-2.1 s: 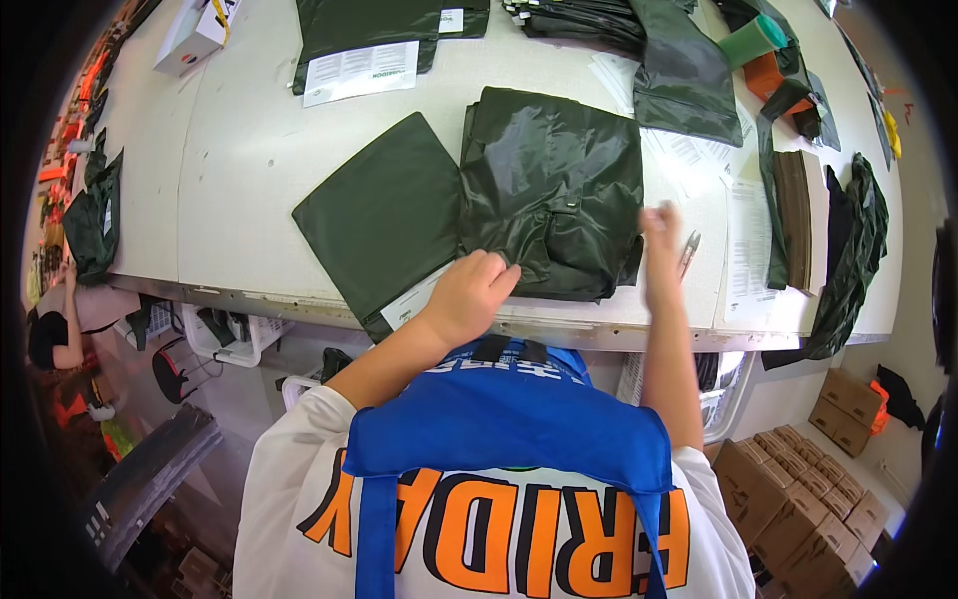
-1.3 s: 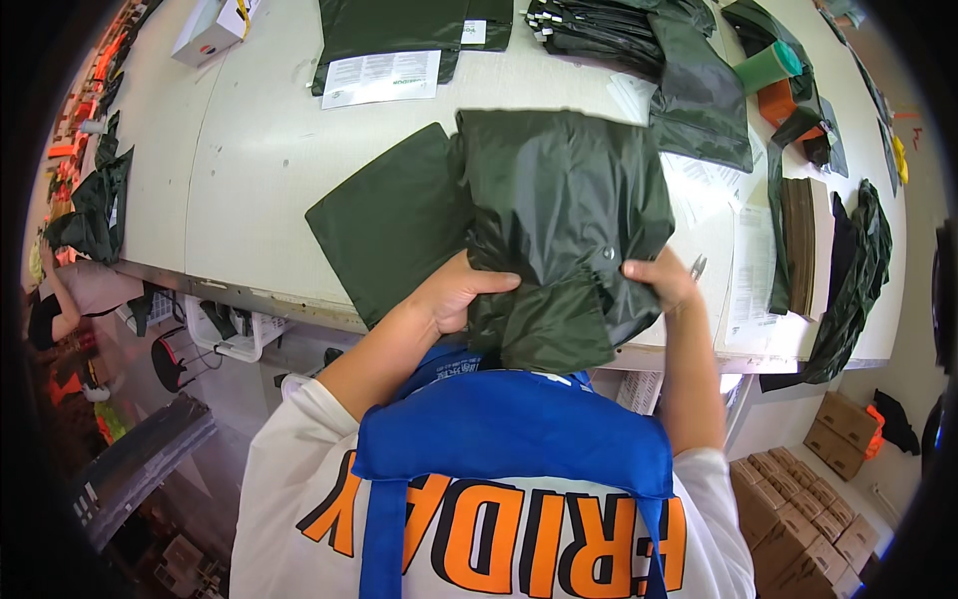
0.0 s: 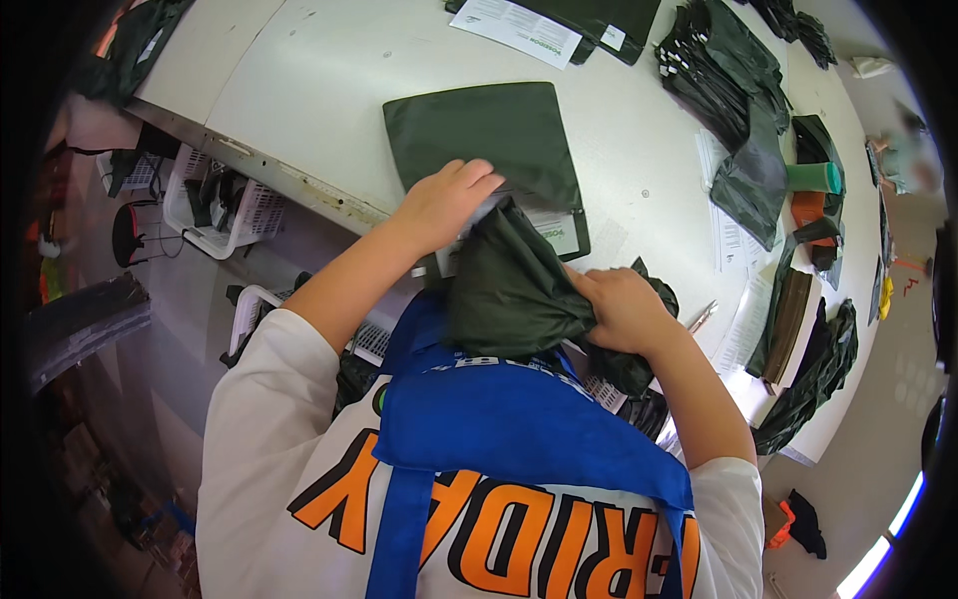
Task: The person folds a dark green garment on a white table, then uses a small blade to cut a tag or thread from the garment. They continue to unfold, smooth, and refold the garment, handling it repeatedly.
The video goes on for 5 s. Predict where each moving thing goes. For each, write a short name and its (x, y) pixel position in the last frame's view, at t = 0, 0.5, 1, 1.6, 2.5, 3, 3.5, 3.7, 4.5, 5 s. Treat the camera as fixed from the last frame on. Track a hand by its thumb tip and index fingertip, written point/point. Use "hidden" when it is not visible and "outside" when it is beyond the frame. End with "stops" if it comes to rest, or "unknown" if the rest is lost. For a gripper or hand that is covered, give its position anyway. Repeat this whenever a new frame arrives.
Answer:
folded dark green garment: (524, 292) (572, 320) (585, 307) (608, 291) (551, 292) (554, 299) (552, 283) (538, 291) (527, 282) (532, 296)
dark green packaging pouch with printed front: (486, 157) (506, 126) (620, 148) (649, 175) (585, 185) (574, 186) (582, 173) (578, 180) (569, 177) (575, 190)
left hand: (475, 201)/(499, 184) (554, 246)/(582, 225) (577, 257)/(611, 246) (534, 276)/(560, 220) (524, 274)/(529, 237) (533, 289)/(532, 244) (536, 269)/(528, 227) (524, 269)/(524, 236) (516, 278)/(521, 243) (496, 289)/(491, 252)
right hand: (588, 323)/(565, 261) (567, 272)/(608, 205) (600, 239)/(616, 217) (635, 217)/(656, 202) (584, 229)/(587, 201) (563, 213)/(571, 185) (565, 191)/(580, 165) (538, 212)/(555, 181) (516, 176)/(543, 146) (567, 203)/(593, 181)

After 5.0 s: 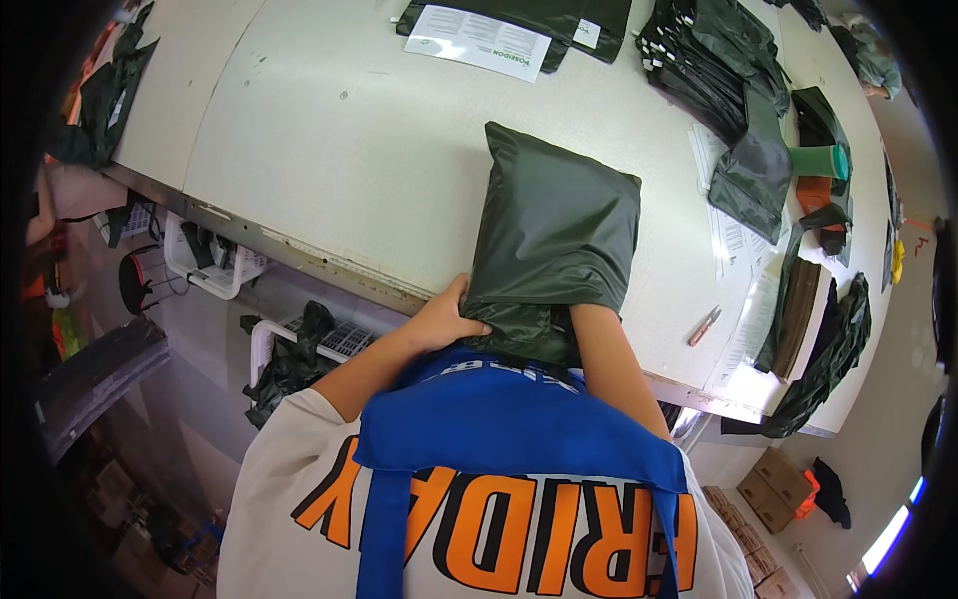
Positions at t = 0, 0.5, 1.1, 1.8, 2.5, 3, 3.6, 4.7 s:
folded dark green garment: (524, 332) (515, 330) (520, 308) (526, 276) (536, 261) (537, 261) (534, 261) (582, 281)
dark green packaging pouch with printed front: (557, 225) (554, 232) (594, 228) (593, 275) (592, 277) (587, 283) (585, 285) (614, 323)
left hand: (487, 330)/(480, 290) (491, 330)/(487, 285) (479, 212)/(509, 220) (461, 310)/(460, 295) (502, 297)/(489, 284) (518, 315)/(517, 305) (488, 304)/(481, 299) (577, 297)/(558, 274)
right hand: (552, 232)/(578, 202) (569, 325)/(577, 294) (645, 283)/(629, 290) (545, 296)/(543, 282) (541, 319)/(538, 306) (540, 320)/(530, 323) (546, 317)/(535, 313) (614, 260)/(621, 215)

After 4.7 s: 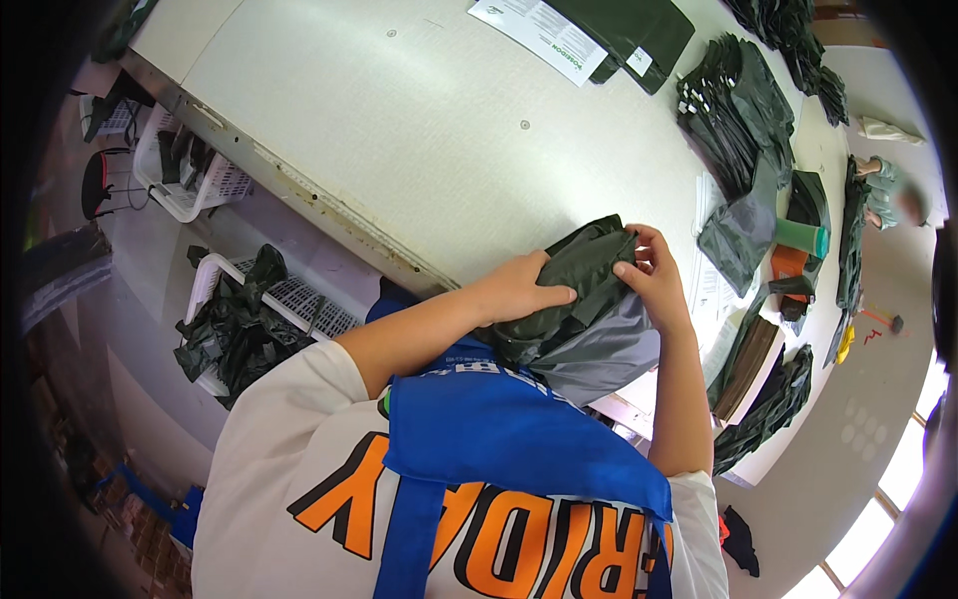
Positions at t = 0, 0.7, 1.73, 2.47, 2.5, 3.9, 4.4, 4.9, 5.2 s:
folded dark green garment: (576, 282) (599, 304) (573, 307) (553, 319) (553, 320) (582, 270) (577, 269) (578, 254) (556, 263)
dark green packaging pouch with printed front: (599, 329) (606, 348) (601, 347) (589, 335) (588, 335) (628, 287) (628, 286) (625, 277) (614, 264)
left hand: (573, 295)/(551, 270) (571, 341)/(583, 285) (551, 281)/(553, 272) (577, 236)/(577, 230) (578, 239)/(578, 233) (544, 269)/(542, 267) (542, 272)/(536, 269) (543, 290)/(535, 286) (526, 271)/(518, 266)
right hand: (614, 269)/(627, 230) (635, 315)/(647, 263) (632, 294)/(629, 259) (591, 258)/(617, 229) (590, 256)/(620, 227) (543, 325)/(610, 299) (558, 322)/(600, 295) (567, 316)/(561, 289) (543, 308)/(540, 273)

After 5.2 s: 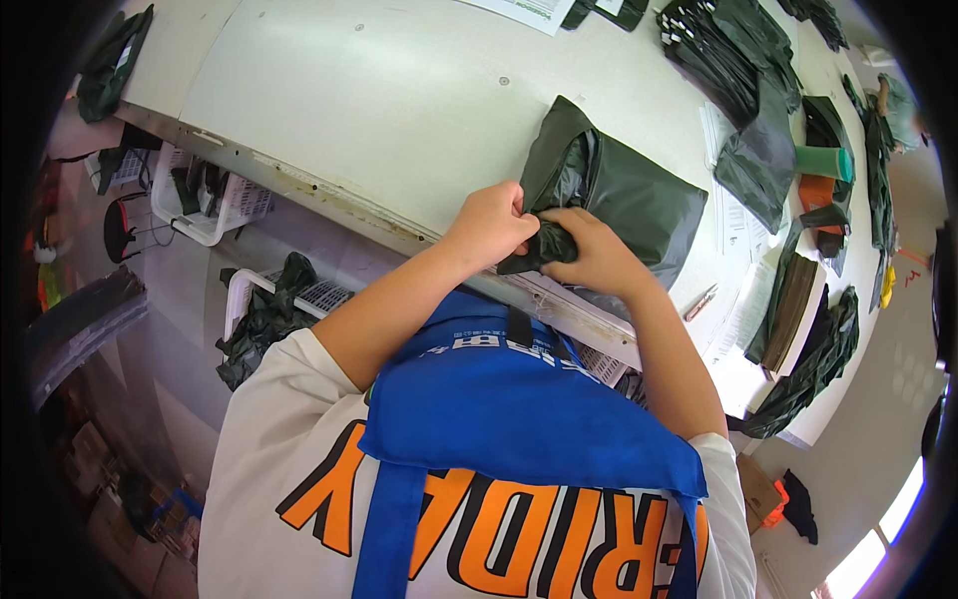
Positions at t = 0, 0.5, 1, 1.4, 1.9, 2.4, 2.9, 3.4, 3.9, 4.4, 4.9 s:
folded dark green garment: (560, 210) (565, 168) (572, 169) (568, 166) (570, 157) hidden hidden hidden hidden hidden hidden
dark green packaging pouch with printed front: (621, 202) (621, 198) (616, 193) (616, 188) (600, 201) (598, 196) (597, 194) (595, 200) (600, 200) stops
left hand: (530, 223)/(521, 219) (530, 217)/(518, 212) (521, 230)/(520, 223) (520, 223)/(518, 218) (513, 189)/(508, 171) (528, 180)/(532, 161) (543, 139)/(534, 141) (557, 167)/(550, 162) (570, 170)/(562, 163) (564, 163)/(558, 157) (563, 160)/(557, 157)
right hand: (554, 258)/(545, 222) (535, 231)/(547, 207) (528, 238)/(542, 218) (540, 238)/(550, 211) (577, 166)/(607, 142) (556, 164)/(547, 146) (553, 186)/(539, 151) (607, 181)/(602, 156) (573, 199)/(578, 166) (528, 269)/(524, 258) (530, 262)/(531, 254)

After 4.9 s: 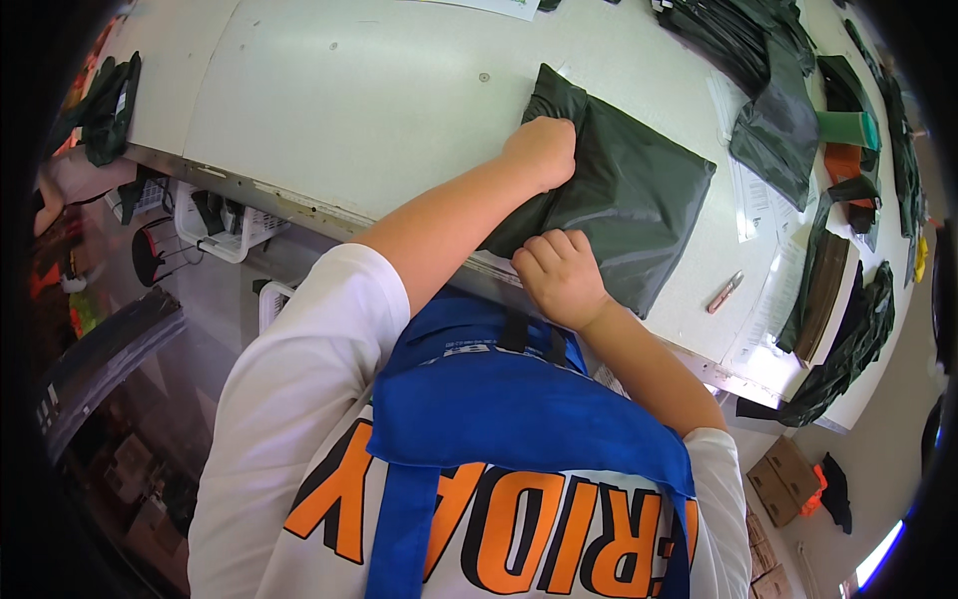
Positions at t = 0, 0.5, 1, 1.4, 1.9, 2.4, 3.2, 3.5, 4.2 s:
dark green packaging pouch with printed front: (611, 192) (606, 167) (596, 179) (607, 195) (680, 492) (709, 390) hidden hidden hidden
dark green hooded rain jacket: hidden hidden hidden hidden hidden hidden (371, 391) (377, 391) (296, 480)
left hand: (559, 152)/(554, 150) (534, 267)/(540, 202) (525, 261)/(533, 201) (552, 189)/(553, 151) (611, 537)/(637, 531) (621, 461)/(636, 444) (437, 399)/(410, 399) (434, 399)/(418, 417) (340, 509)/(335, 479)
right hand: (528, 267)/(528, 259) (545, 180)/(549, 176) (608, 91)/(617, 91) (544, 287)/(606, 255) (663, 535)/(683, 520) (696, 426)/(692, 431) (557, 378)/(559, 367) (529, 381)/(535, 371) (405, 476)/(364, 443)

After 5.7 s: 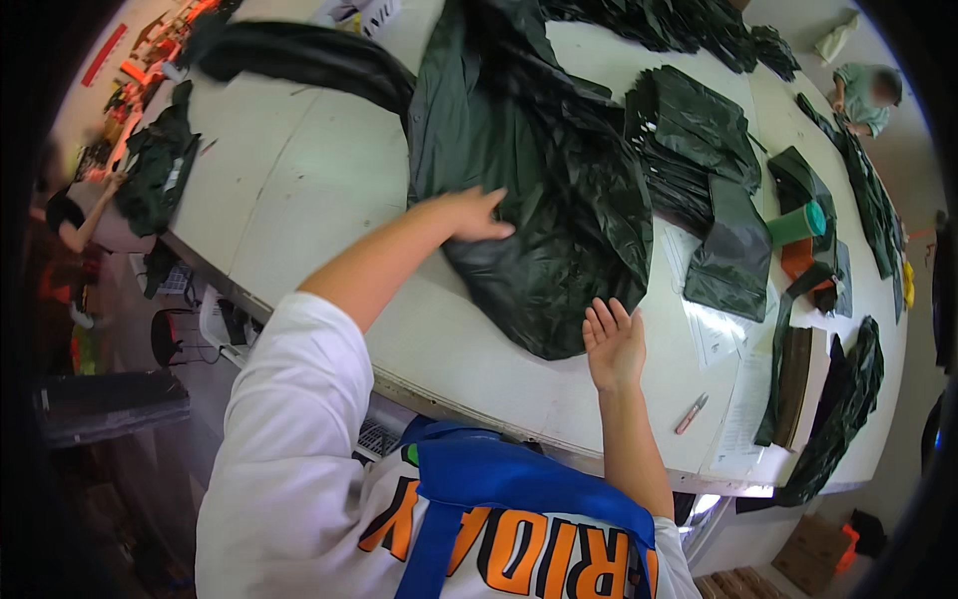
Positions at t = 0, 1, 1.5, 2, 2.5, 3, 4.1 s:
dark green hooded rain jacket: (524, 172) (463, 205) (447, 241) (467, 230) (462, 252) (452, 244) (485, 275)
left hand: (510, 232)/(492, 189) (442, 407)/(459, 373) (391, 369)/(404, 341) (423, 375)/(418, 334) (482, 362)/(472, 317) (393, 313)/(423, 304) (418, 362)/(419, 355)
right hand: (637, 310)/(612, 298) (390, 453)/(378, 422) (420, 448)/(405, 430) (514, 269)/(530, 236) (532, 346)/(526, 328) (465, 407)/(524, 373) (607, 415)/(615, 412)

